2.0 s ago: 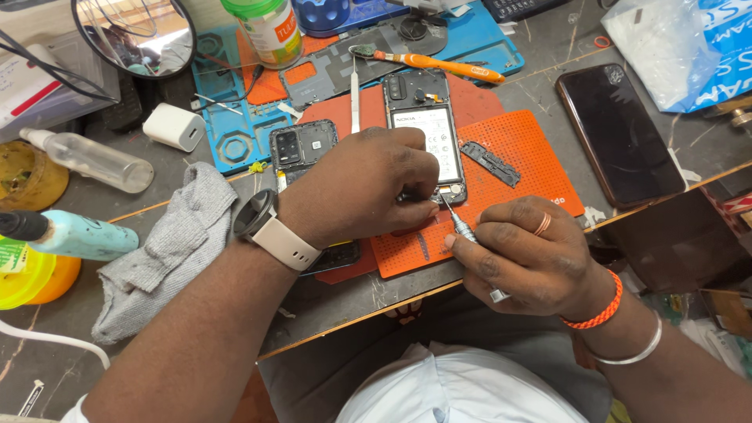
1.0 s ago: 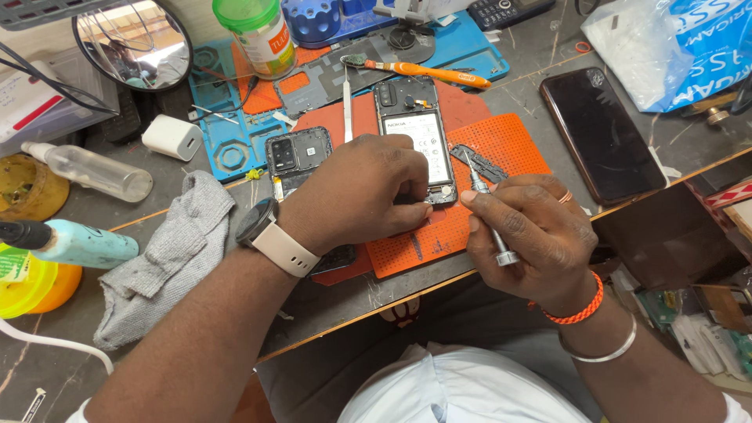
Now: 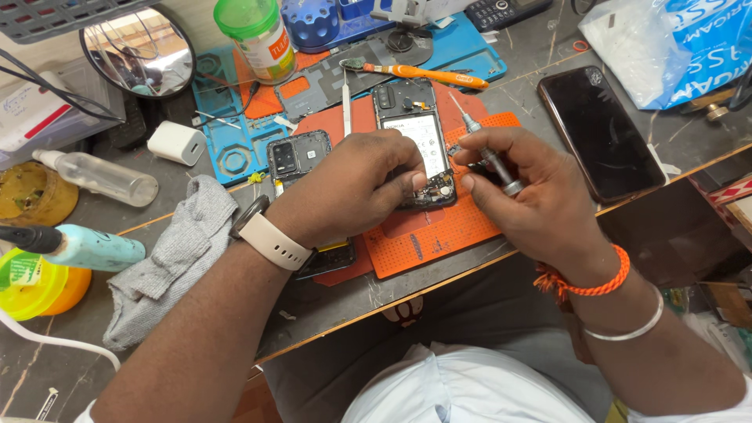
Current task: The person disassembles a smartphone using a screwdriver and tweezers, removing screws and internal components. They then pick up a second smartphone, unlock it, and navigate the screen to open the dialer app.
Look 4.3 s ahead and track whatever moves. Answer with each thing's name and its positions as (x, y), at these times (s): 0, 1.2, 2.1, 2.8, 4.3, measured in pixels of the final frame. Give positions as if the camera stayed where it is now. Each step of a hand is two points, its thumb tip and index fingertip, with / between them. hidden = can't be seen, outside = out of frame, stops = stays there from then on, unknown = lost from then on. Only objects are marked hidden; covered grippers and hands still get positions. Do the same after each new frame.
silver precision screwdriver: (484, 146) (478, 160) (473, 134) (503, 139) (494, 105)
opened Nokia smartphone with white battery: (415, 141) (411, 141) (411, 138) (409, 124) (411, 116)
small charging circuit board: (432, 188) (432, 190) (402, 141) (408, 225) (401, 214)
left hand: (424, 184)/(414, 181) (424, 190)/(411, 185) (386, 145)/(378, 156) (389, 225)/(374, 235) (306, 106)/(289, 108)
right hand: (465, 183)/(464, 143) (454, 188)/(448, 150) (438, 193)/(457, 132) (464, 160)/(483, 118) (489, 118)/(508, 97)

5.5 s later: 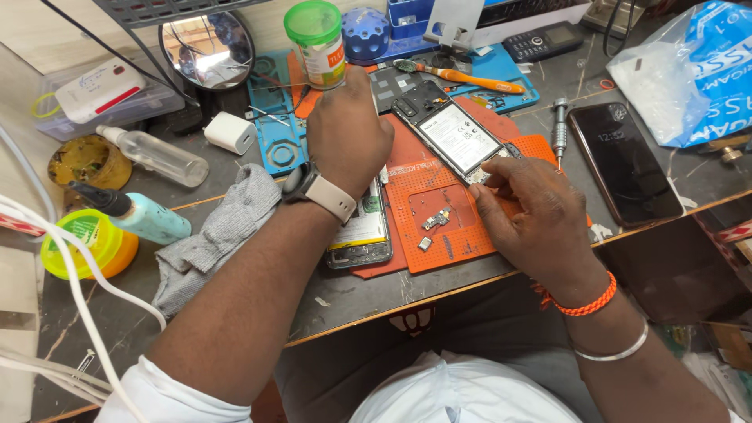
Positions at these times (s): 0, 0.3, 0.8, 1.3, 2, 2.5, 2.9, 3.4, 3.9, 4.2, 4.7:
metal tweezers: (378, 129) (378, 129) (378, 129) (378, 129) (378, 129) (398, 123) (396, 118) (429, 112) (493, 188) (529, 181) (553, 203)
left hand: (376, 116)/(360, 87) (392, 116)/(357, 80) (383, 121)/(359, 91) (384, 119)/(362, 92) (379, 120)/(363, 91) (384, 109)/(357, 85) (376, 106)/(356, 81) (389, 98)/(393, 92) (453, 171)/(462, 123) (447, 149)/(454, 134) (452, 177)/(455, 183)
right hand: (476, 189)/(488, 169) (509, 178)/(524, 162) (651, 203)/(689, 201) (639, 199)/(687, 194) (677, 203)/(684, 189) (590, 288)/(611, 242) (475, 282)/(491, 260) (494, 288)/(503, 260) (465, 242)/(519, 154) (487, 191)/(487, 166) (486, 202)/(479, 183)

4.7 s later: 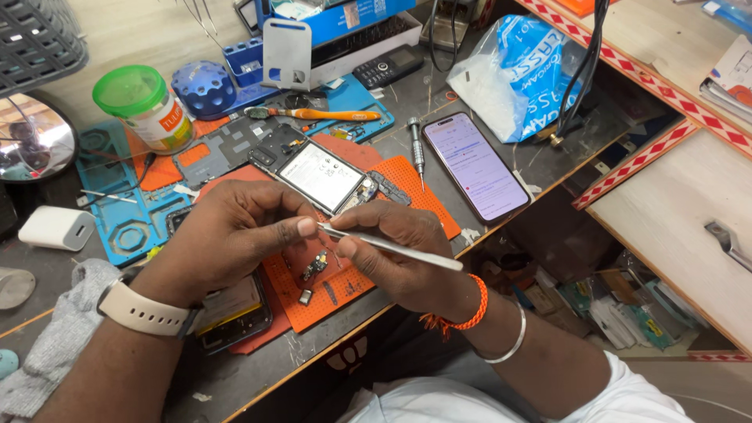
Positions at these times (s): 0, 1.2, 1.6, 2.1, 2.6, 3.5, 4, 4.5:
metal tweezers: (388, 244) (338, 179) (342, 191) (369, 285) (366, 284) stops
left hand: (310, 229)/(319, 231) (255, 172)/(259, 178) (255, 178)/(261, 183) (300, 232)/(311, 231) (298, 232)/(298, 231) (299, 235)/(310, 235) (290, 226)/(302, 216) (287, 216)/(295, 217)
right hand: (344, 249)/(336, 229) (461, 237)/(490, 159) (460, 238)/(505, 166) (306, 280)/(302, 227) (324, 273)/(315, 242) stops

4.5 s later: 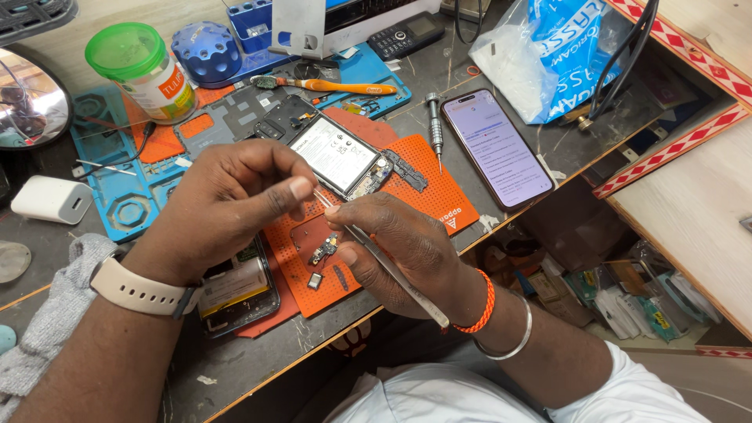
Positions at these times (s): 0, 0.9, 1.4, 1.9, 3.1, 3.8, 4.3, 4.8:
metal tweezers: (381, 258) (381, 257) (382, 257) (379, 255) (384, 255) (377, 253) (380, 253) (369, 173)
left hand: (304, 187)/(311, 188) (303, 187)/(316, 180) (312, 191)/(322, 196) (282, 152)/(291, 156) (276, 139)/(253, 150) (214, 123)/(194, 138) (191, 124)/(187, 123) (215, 113)/(195, 129)
right hand: (340, 250)/(337, 214) (339, 252)/(334, 216) (338, 252)/(331, 214) (338, 245)/(331, 212) (340, 266)/(331, 211) (330, 277)/(329, 212) (336, 276)/(333, 216) (318, 205)/(340, 140)

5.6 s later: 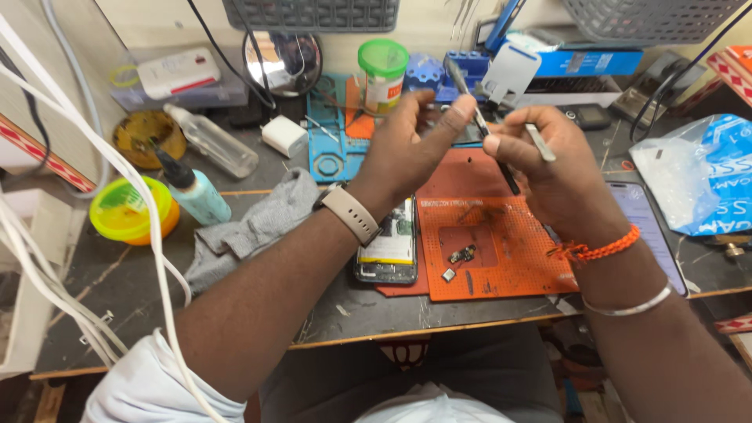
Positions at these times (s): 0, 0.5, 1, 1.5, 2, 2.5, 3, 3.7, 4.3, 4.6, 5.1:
opened Nokia smartphone with white battery: (479, 121) (461, 102) (468, 124) (467, 127) (464, 129) (462, 126) (481, 115) (450, 122) (461, 108) stops
metal tweezers: (531, 132) (527, 140) (554, 151) (551, 154) (547, 150) (532, 139) (531, 138) (505, 149) (495, 167) (514, 156) (517, 155)
left hand: (467, 110)/(442, 99) (472, 117)/(469, 109) (497, 150)/(470, 128) (498, 152)/(469, 131) (502, 146)/(467, 138) (436, 84)/(451, 139) (446, 95)/(484, 115) (400, 89)/(446, 93) (414, 103)/(449, 86) (418, 105)/(448, 87) (421, 110)/(447, 88)
right hand: (490, 142)/(503, 124) (495, 136)/(500, 112) (507, 125)/(513, 120) (506, 125)/(511, 121) (508, 123)/(506, 122) (496, 142)/(479, 113) (489, 160)/(500, 105) (471, 154)/(450, 131) (447, 179)/(447, 140) (480, 153)/(454, 128) (495, 150)/(459, 123)

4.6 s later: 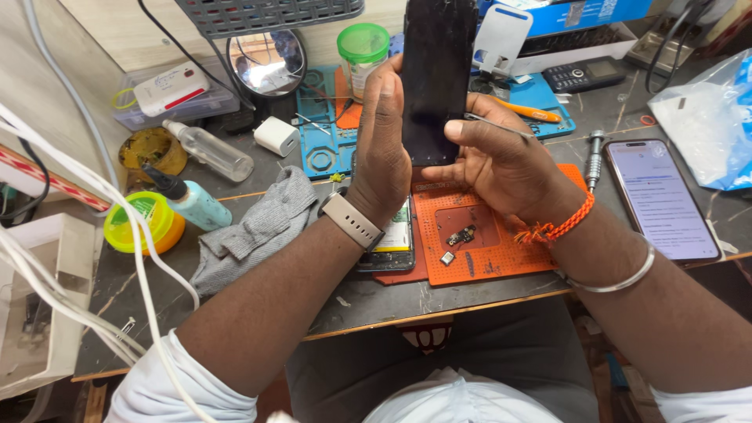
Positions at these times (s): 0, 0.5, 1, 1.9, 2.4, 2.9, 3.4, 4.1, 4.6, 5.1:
opened Nokia smartphone with white battery: (436, 80) (437, 79) (448, 72) (457, 76) (461, 75) (457, 72) (458, 70) (459, 74) (459, 72) (454, 69)
metal tweezers: (493, 123) (496, 122) (516, 111) (521, 116) (524, 117) (513, 121) stops
left hand: (382, 83)/(417, 58) (385, 88)/(415, 60) (429, 101)/(442, 82) (438, 131)/(451, 98) (443, 135)/(456, 95) (436, 134)/(452, 93) (441, 127)/(449, 98) (448, 103)/(443, 111) (439, 127)/(447, 100) (439, 123)/(432, 98)
right hand: (454, 125)/(429, 102) (469, 120)/(433, 95) (477, 109)/(448, 85) (480, 114)/(457, 92) (471, 105)/(460, 101) (454, 138)/(456, 97) (468, 132)/(461, 95) (469, 130)/(463, 93) (467, 132)/(465, 92) (467, 132)/(457, 93)

